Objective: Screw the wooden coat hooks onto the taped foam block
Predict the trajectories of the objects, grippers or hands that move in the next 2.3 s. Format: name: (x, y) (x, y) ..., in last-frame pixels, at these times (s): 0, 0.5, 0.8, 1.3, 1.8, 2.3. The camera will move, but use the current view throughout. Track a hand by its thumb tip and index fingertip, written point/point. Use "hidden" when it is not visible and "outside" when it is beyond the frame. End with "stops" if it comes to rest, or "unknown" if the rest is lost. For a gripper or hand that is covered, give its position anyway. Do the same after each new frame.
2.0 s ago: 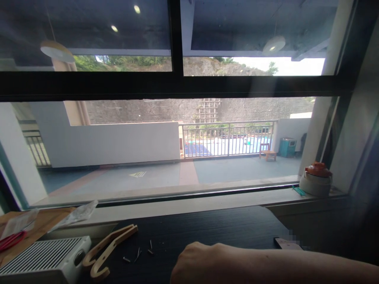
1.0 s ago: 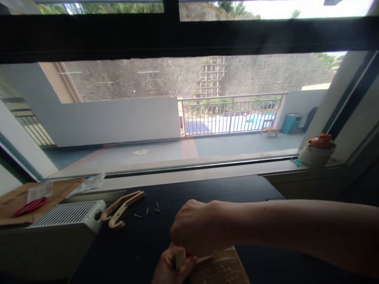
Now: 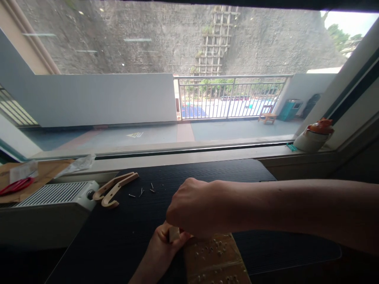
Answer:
left hand: (190, 232)/(188, 233) (191, 233)/(190, 233) (191, 233)/(189, 236) (190, 236)/(191, 231) (190, 236)/(190, 229) (185, 238)/(183, 222)
right hand: (191, 223)/(188, 229) (191, 226)/(192, 224) (193, 219)/(192, 222) (191, 226)/(193, 224) (192, 224)/(194, 222) (192, 221)/(193, 220)

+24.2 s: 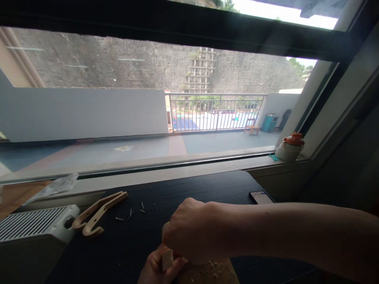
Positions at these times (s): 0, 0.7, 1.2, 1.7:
right hand: (185, 255)/(184, 253) (184, 256)/(185, 261) (180, 258)/(180, 249) (185, 256)/(187, 251)

